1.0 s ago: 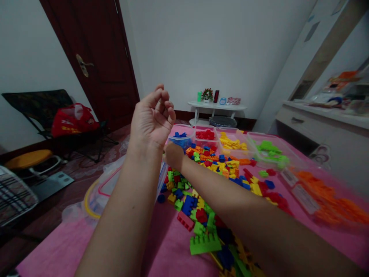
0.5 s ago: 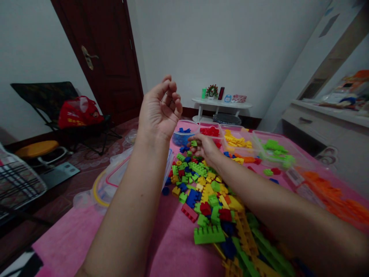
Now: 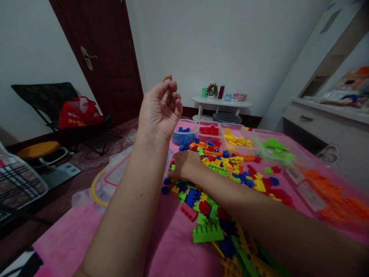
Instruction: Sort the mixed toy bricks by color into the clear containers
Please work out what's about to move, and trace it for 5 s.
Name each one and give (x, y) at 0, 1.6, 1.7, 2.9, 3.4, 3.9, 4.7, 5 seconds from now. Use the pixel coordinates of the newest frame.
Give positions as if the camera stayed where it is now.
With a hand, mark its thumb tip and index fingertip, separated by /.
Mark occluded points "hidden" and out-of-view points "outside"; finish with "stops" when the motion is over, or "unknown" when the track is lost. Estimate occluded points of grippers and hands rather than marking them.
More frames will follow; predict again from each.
first handful of blue bricks: hidden hidden hidden (207, 141) (226, 154) (196, 129) hidden hidden
left hand: (172, 81)/(170, 70) (181, 89)/(176, 79) (181, 92)/(177, 85) (217, 126)/(218, 136) (227, 134)/(242, 151) (192, 121)/(199, 121) (201, 149)/(204, 149) (189, 160)/(192, 157)
right hand: (167, 176)/(177, 165) (162, 195)/(159, 196) (165, 189)/(168, 185) (211, 173)/(214, 170) (277, 125)/(248, 137) (286, 130)/(258, 136) (250, 181)/(239, 175) (244, 181)/(235, 174)

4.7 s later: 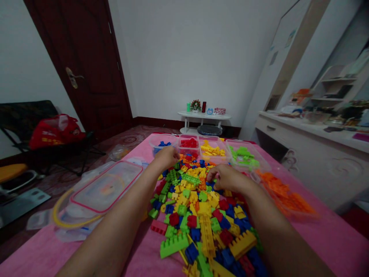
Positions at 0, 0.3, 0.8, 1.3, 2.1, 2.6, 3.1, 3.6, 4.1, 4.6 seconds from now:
second handful of blue bricks: hidden hidden (212, 167) (208, 160) (209, 162) (209, 161) (201, 169) (165, 134) hidden hidden
long green brick: (191, 179) (191, 179) (191, 179) (191, 179) (191, 179) (191, 179) (191, 179) (191, 179) (194, 176) (197, 172)
left hand: (177, 162)/(180, 161) (166, 173)/(168, 170) (176, 160)/(177, 157) (208, 160)/(209, 157) (167, 165)/(169, 160) (191, 158)/(190, 160) (204, 154)/(209, 164) (167, 125)/(170, 127) (192, 155)/(193, 156) (171, 184)/(179, 178)
right hand: (218, 188)/(209, 183) (213, 189)/(206, 183) (208, 174)/(212, 174) (208, 155)/(204, 155) (207, 156)/(206, 156) (207, 154)/(207, 156) (206, 149)/(203, 152) (219, 141)/(215, 147) (197, 175)/(191, 167) (201, 178)/(195, 170)

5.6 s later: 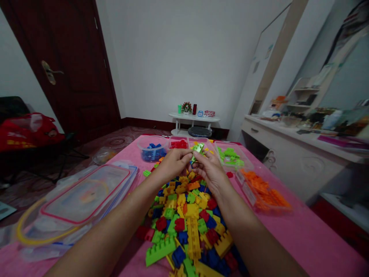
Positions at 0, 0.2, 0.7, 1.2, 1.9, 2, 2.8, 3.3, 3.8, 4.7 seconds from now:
long green brick: (198, 150) (221, 145) hidden hidden hidden hidden hidden hidden hidden hidden
handful of red bricks: hidden hidden hidden hidden hidden hidden (197, 170) (188, 168) (186, 169) (180, 164)
left hand: (193, 156)/(197, 160) (190, 156)/(194, 154) (193, 167)/(196, 166) (196, 182)/(199, 183) (196, 188)/(198, 188) (197, 188)/(199, 187) (197, 157)/(204, 166) (189, 155)/(197, 160) (191, 160)/(195, 161) (186, 157)/(189, 155)
right hand: (194, 152)/(198, 151) (218, 142)/(220, 145) (219, 160)/(219, 159) (227, 185)/(225, 184) (221, 190)/(206, 178) (220, 190)/(205, 178) (202, 174)/(200, 165) (222, 188)/(214, 185) (225, 188)/(223, 190) (185, 223)/(180, 219)

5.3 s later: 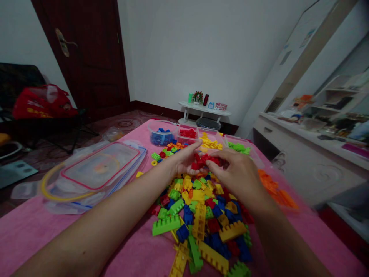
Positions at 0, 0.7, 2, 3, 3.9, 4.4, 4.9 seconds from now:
handful of red bricks: (200, 161) (183, 119) hidden hidden hidden hidden hidden
left hand: (202, 142)/(209, 156) (184, 115)/(187, 115) (199, 150)/(197, 149) (184, 131)/(186, 134) (185, 143)/(184, 142) (181, 138)/(180, 138) (181, 161)/(182, 156)
right hand: (210, 162)/(207, 157) (240, 143)/(236, 141) (229, 149)/(223, 152) (173, 215)/(170, 208) (217, 259)/(197, 225) (195, 174)/(193, 164) (212, 164)/(208, 157)

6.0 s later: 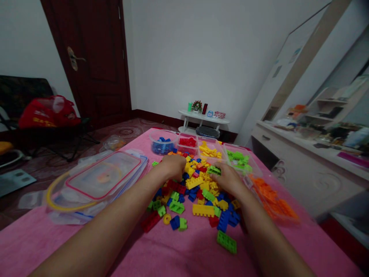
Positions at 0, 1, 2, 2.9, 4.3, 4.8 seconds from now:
handful of green bricks: (214, 170) (217, 163) (235, 160) hidden hidden hidden
handful of green bricks: hidden hidden hidden (207, 164) (208, 175) (206, 175)
left hand: (180, 180)/(182, 176) (214, 163)/(212, 160) (199, 158)/(200, 159) (196, 160)/(196, 158) (160, 178)/(167, 170) (165, 171)/(169, 163)
right hand: (213, 174)/(212, 171) (219, 155)/(217, 156) (227, 149)/(228, 150) (208, 158)/(206, 164) (206, 160)/(202, 165) (204, 161)/(199, 166)

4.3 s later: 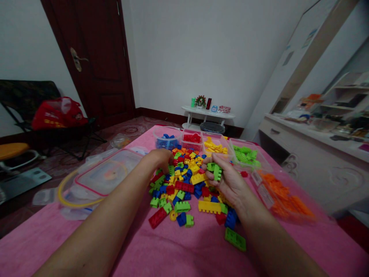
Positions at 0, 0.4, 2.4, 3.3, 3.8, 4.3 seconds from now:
handful of green bricks: (214, 171) (213, 171) (230, 160) hidden hidden hidden
left hand: (165, 174)/(172, 167) (170, 168)/(174, 159) unknown
right hand: (212, 156)/(208, 161) (210, 156)/(205, 162) (226, 155)/(228, 156) (263, 123)/(254, 126) (223, 144)/(222, 144) (215, 172)/(213, 164)

